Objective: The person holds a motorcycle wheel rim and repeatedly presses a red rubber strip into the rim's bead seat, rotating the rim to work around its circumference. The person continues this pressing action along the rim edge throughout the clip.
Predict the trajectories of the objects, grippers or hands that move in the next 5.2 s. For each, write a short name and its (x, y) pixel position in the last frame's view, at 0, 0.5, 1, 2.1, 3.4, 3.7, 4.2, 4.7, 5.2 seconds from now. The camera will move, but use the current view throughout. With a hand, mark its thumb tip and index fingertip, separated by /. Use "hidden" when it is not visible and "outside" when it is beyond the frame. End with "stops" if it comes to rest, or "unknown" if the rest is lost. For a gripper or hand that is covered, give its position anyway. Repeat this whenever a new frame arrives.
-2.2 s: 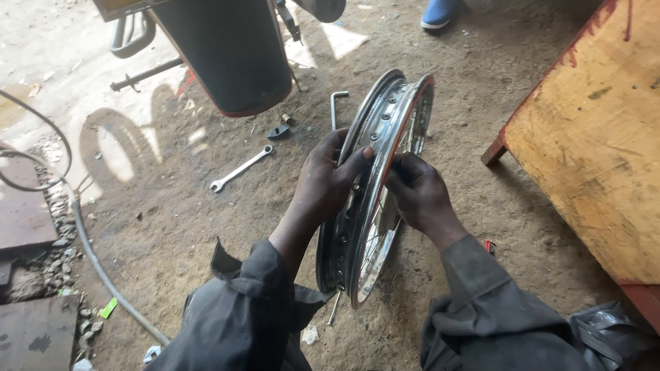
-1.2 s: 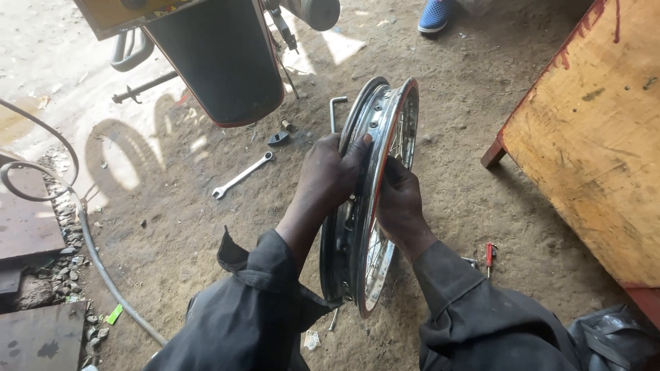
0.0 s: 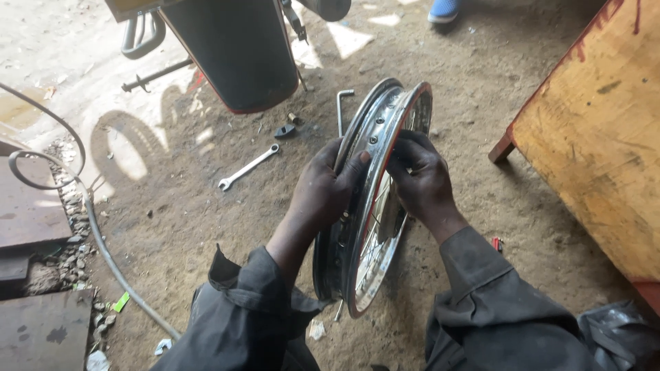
chrome spoked motorcycle wheel rim with red edge: (372, 196) (365, 207) (371, 201) (371, 203) (357, 210) (370, 218) (371, 223) (369, 222) (366, 219)
left hand: (371, 146)/(359, 138) (371, 161)/(360, 149) (379, 148)/(365, 144) (377, 160)/(359, 150) (347, 160)/(334, 126) (363, 178)/(347, 144) (405, 179)/(380, 150) (399, 176)/(380, 148) (390, 173)/(376, 144)
right hand: (380, 155)/(381, 144) (364, 172)/(360, 166) (380, 152)/(370, 155) (376, 181)/(376, 165) (366, 176)/(370, 171) (381, 165)/(378, 159) (385, 180)/(387, 180) (391, 178)/(389, 170) (371, 176)/(373, 173)

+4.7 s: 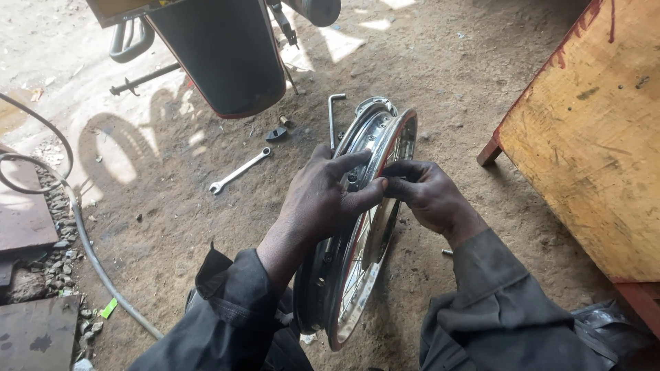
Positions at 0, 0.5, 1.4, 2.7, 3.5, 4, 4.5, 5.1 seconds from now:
chrome spoked motorcycle wheel rim with red edge: (356, 226) (353, 222) (352, 227) (341, 225) (346, 223) (348, 226) (342, 229) (337, 235)
left hand: (383, 180)/(365, 152) (375, 177)/(361, 148) (378, 190)/(364, 160) (356, 185)/(342, 156) (367, 185)/(356, 155) (362, 194)/(353, 163) (351, 202)/(339, 167) (343, 196)/(326, 167)
right hand: (377, 182)/(375, 174) (358, 180)/(360, 177) (370, 186)/(377, 181) (353, 179)/(348, 171) (361, 172)/(357, 174) (358, 188)/(352, 169) (340, 177)/(339, 172) (337, 180)/(332, 179)

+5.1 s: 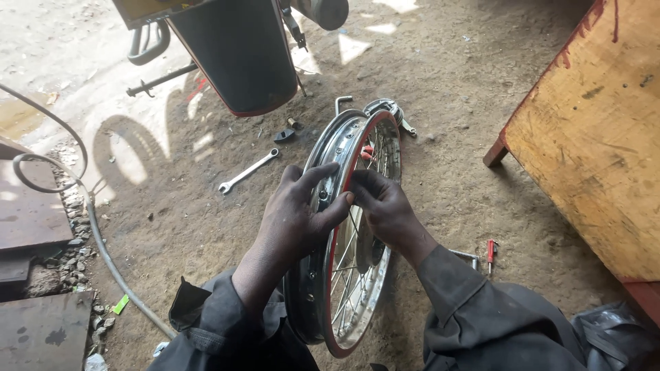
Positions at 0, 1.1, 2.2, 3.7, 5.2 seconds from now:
left hand: (351, 192)/(334, 166) (339, 147)/(329, 156) (345, 153)/(338, 160) (357, 153)/(350, 157) (356, 153)/(348, 154)

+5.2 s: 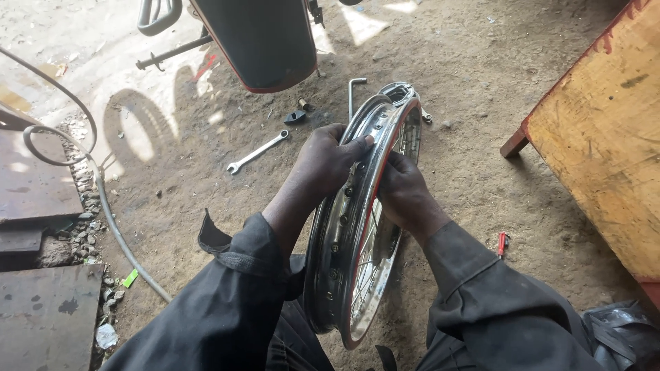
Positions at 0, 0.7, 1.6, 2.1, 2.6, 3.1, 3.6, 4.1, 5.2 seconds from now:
chrome spoked motorcycle wheel rim with red edge: (363, 220) (366, 220) (361, 223) (358, 227) (368, 227) (407, 192) (379, 179) (379, 181) (383, 169)
left hand: (378, 136)/(367, 137) (383, 142)/(369, 140) (375, 144)/(361, 144) (369, 152)/(358, 149) (378, 137)/(375, 147) (399, 175)/(398, 173) (365, 171)/(354, 148) (375, 150)/(365, 128) (388, 138)/(374, 105)
right hand: (365, 159)/(357, 157) (355, 163)/(357, 162) (360, 170)/(352, 161) (348, 166)/(355, 172) (356, 175)/(357, 178) (406, 192)/(398, 190) (381, 184)/(370, 182) (389, 163)/(381, 155) (375, 152)/(380, 144)

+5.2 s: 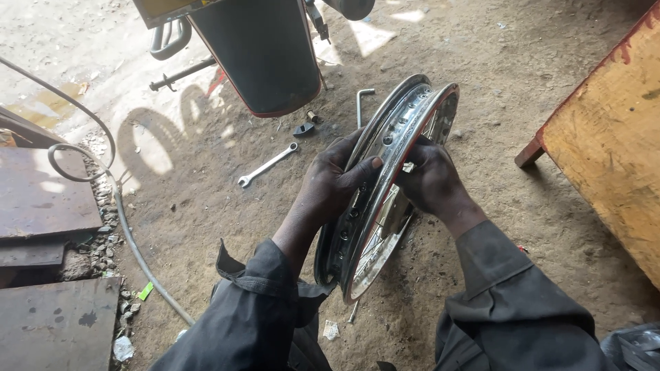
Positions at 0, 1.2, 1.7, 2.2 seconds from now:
left hand: (387, 160)/(374, 126) (389, 161)/(381, 128) (376, 150)/(374, 127) (390, 155)/(376, 125)
right hand: (377, 170)/(382, 163) (384, 191)/(381, 157) (379, 172)/(398, 161) (373, 160)/(384, 166)

